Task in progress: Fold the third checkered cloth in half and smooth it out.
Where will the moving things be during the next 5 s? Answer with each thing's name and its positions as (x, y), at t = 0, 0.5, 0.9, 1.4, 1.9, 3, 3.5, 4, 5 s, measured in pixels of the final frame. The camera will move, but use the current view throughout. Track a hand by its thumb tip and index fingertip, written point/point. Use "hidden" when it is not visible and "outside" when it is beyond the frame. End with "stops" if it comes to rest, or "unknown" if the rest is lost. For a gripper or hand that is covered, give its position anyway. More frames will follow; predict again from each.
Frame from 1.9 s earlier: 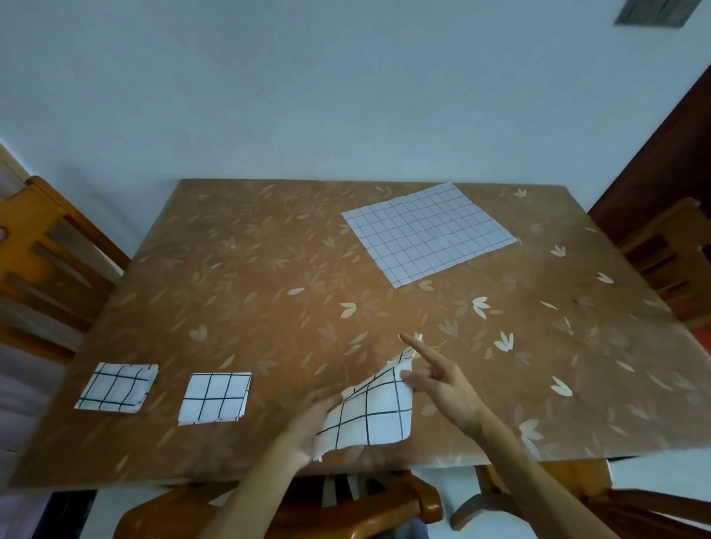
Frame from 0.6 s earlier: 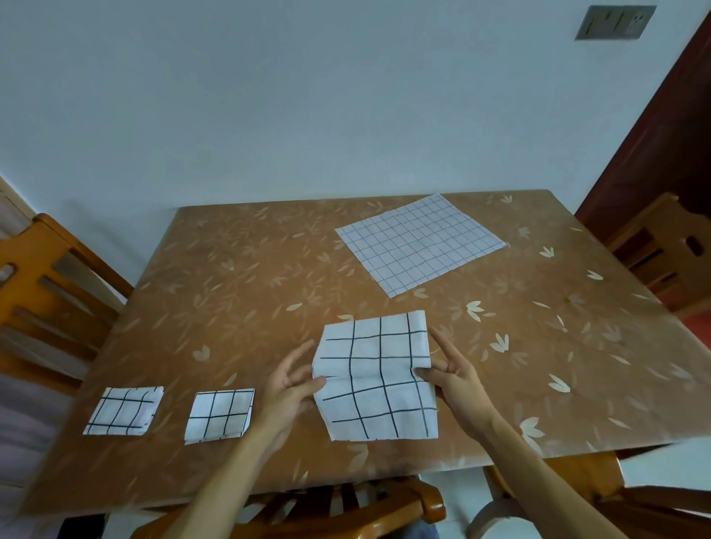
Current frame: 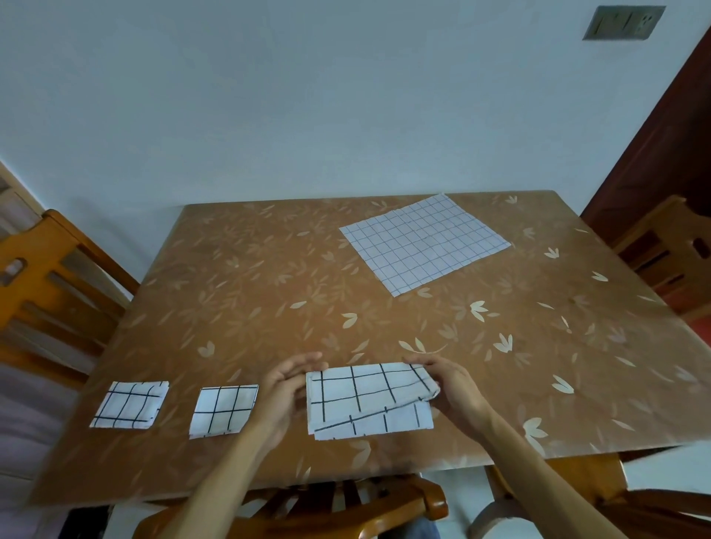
white checkered cloth: (370, 400) (374, 403) (378, 418) (372, 430) (366, 435) (377, 415) (376, 397) (364, 412) (323, 414)
left hand: (313, 377)/(324, 360) (334, 366)/(346, 368) (373, 395)/(368, 403) (355, 396)/(356, 381) (366, 431)/(360, 399) (370, 388)/(369, 383) (358, 382)/(352, 376) (329, 384)/(343, 386) (310, 399)/(300, 386)
right hand: (426, 368)/(405, 367) (415, 370)/(411, 349) (404, 366)/(408, 377) (403, 386)/(409, 383) (386, 408)/(386, 382) (407, 386)/(406, 355) (400, 381)/(394, 374) (400, 375)/(389, 387) (342, 395)/(344, 392)

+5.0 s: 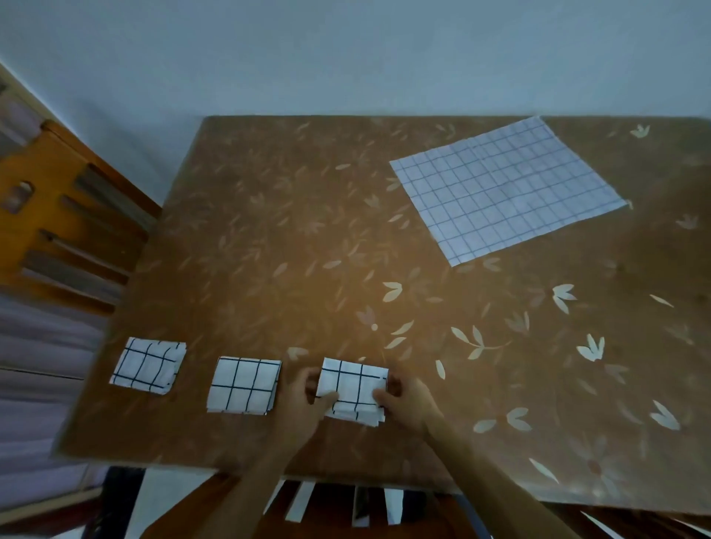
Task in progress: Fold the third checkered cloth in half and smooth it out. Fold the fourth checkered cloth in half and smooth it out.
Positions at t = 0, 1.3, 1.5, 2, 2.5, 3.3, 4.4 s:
white checkered cloth: (503, 188) (503, 188) (503, 188) (503, 188) (503, 188) (522, 178) (526, 242)
left hand: (338, 392)/(327, 373) (341, 411)/(340, 369) (342, 409)/(343, 366) (373, 364)/(381, 351) (460, 301)/(470, 298) (469, 263)/(467, 231) (524, 342)/(507, 298)
right hand: (376, 392)/(378, 387) (361, 406)/(371, 376) (365, 410)/(373, 376) (452, 370)/(438, 363) (559, 338)/(532, 331) (503, 246)/(500, 227) (564, 310)/(556, 307)

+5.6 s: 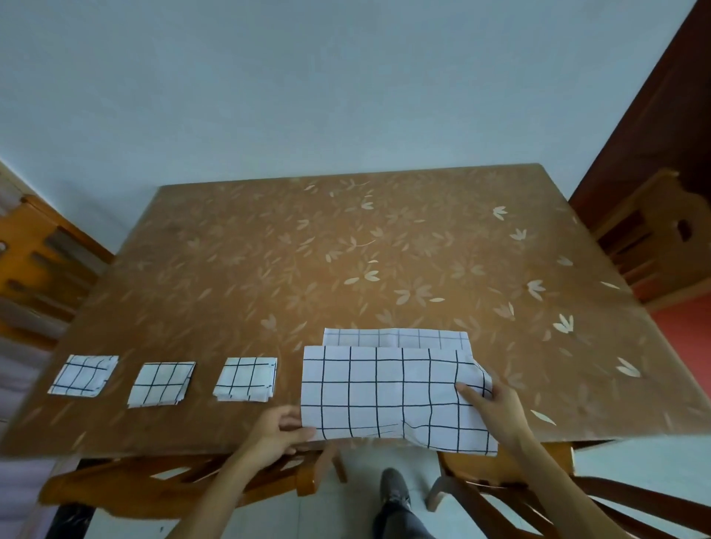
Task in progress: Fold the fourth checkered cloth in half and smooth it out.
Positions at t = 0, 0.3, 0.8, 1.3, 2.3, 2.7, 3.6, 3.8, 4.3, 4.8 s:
white checkered cloth: (394, 391) (397, 378) (402, 375) (401, 376) (398, 376) (397, 375) (400, 378) (399, 376) (388, 359) (366, 360)
left hand: (317, 429)/(312, 414) (318, 392)/(315, 390) (332, 395)/(323, 393) (331, 417)/(321, 403) (331, 406)/(325, 385) (365, 421)/(381, 391) (366, 429)/(380, 397) (359, 419)/(378, 390) (405, 415)/(405, 380) (362, 405)/(375, 400)
right hand: (458, 387)/(462, 393) (459, 355)/(461, 352) (478, 384)/(482, 373) (465, 441)/(465, 417) (479, 410)/(489, 400) (411, 412)/(406, 384) (469, 418)/(474, 434) (463, 415)/(473, 439) (424, 384)/(436, 393) (446, 378)/(439, 350)

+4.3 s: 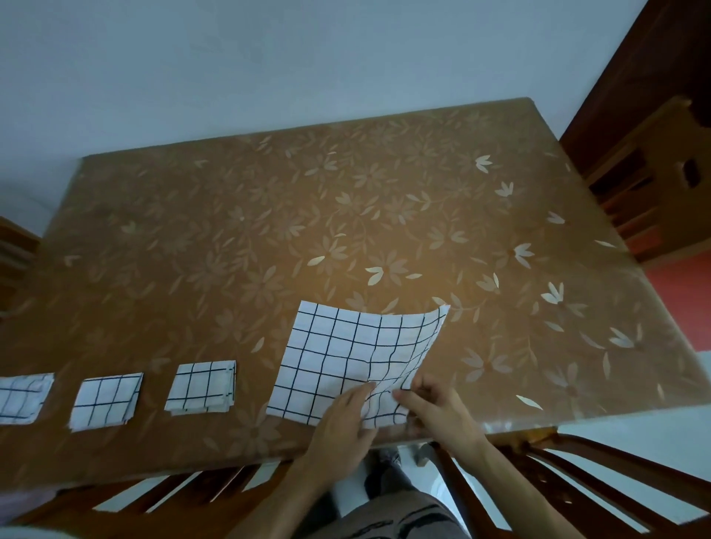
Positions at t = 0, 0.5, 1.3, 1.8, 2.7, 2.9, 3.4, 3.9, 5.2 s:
white checkered cloth: (353, 365) (332, 362) (371, 372) (373, 369) (390, 367) (392, 366) (391, 367) (391, 367) (363, 392)
left hand: (378, 422)/(377, 380) (330, 414)/(343, 409) (317, 421)/(320, 412) (313, 407)/(311, 399) (355, 398)/(357, 365) (367, 407)/(363, 362) (366, 421)/(355, 368) (365, 413)/(351, 363) (319, 418)/(331, 411)
right hand: (395, 395)/(409, 404) (423, 373)/(415, 339) (422, 384)/(430, 381) (419, 371)/(426, 361) (412, 374)/(408, 343) (390, 386)/(390, 351) (444, 370)/(445, 349) (426, 406)/(416, 387) (416, 438)/(398, 410)

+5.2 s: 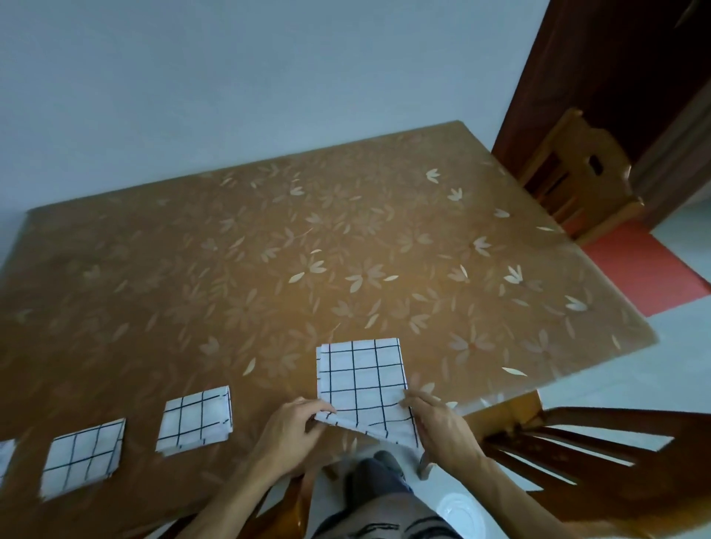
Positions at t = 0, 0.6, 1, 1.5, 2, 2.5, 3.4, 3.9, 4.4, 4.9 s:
white checkered cloth: (364, 389) (356, 384) (351, 382) (350, 378) (350, 376) (350, 381) (350, 361) (356, 383) (346, 404) (343, 390)
left hand: (326, 423)/(337, 413) (326, 424)/(321, 414) (323, 419)/(313, 406) (332, 403)/(328, 380) (344, 415)/(338, 383) (341, 413)/(333, 379) (355, 402)/(354, 378) (334, 413)/(346, 405) (315, 426)/(331, 410) (329, 416)/(331, 408)
right hand: (422, 423)/(400, 401) (402, 387)/(396, 381) (394, 374)/(399, 364) (391, 367)/(400, 363) (353, 411)/(346, 381) (375, 382)/(375, 355) (373, 391)/(377, 397) (401, 413)/(390, 357) (382, 412)/(369, 407) (365, 387)/(370, 389)

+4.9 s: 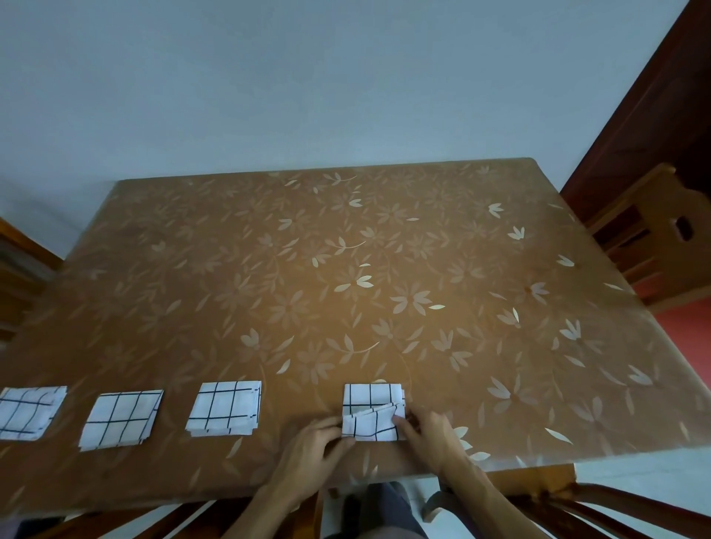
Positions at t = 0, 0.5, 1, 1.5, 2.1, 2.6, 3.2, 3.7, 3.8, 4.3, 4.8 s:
white checkered cloth: (373, 412) (371, 405) (374, 406) (373, 406) (371, 417) (373, 415) (368, 417) (372, 439) (367, 432) (341, 382) (315, 395)
left hand: (356, 437)/(358, 428) (346, 414)/(343, 421) (349, 410)/(342, 417) (352, 418)/(346, 433) (353, 438)/(330, 426) (343, 457)/(363, 431) (346, 453)/(360, 422) (340, 435)/(347, 414) (329, 424)/(328, 406) (305, 405)/(298, 395) (296, 411)/(296, 398)
right hand: (396, 415)/(401, 418) (399, 426)/(401, 407) (400, 415)/(406, 405) (401, 414)/(407, 407) (400, 416)/(406, 412) (406, 417)/(409, 410) (390, 417)/(387, 387) (368, 416)/(374, 403) (366, 411)/(373, 403) (360, 399)/(362, 413) (341, 398)/(350, 390)

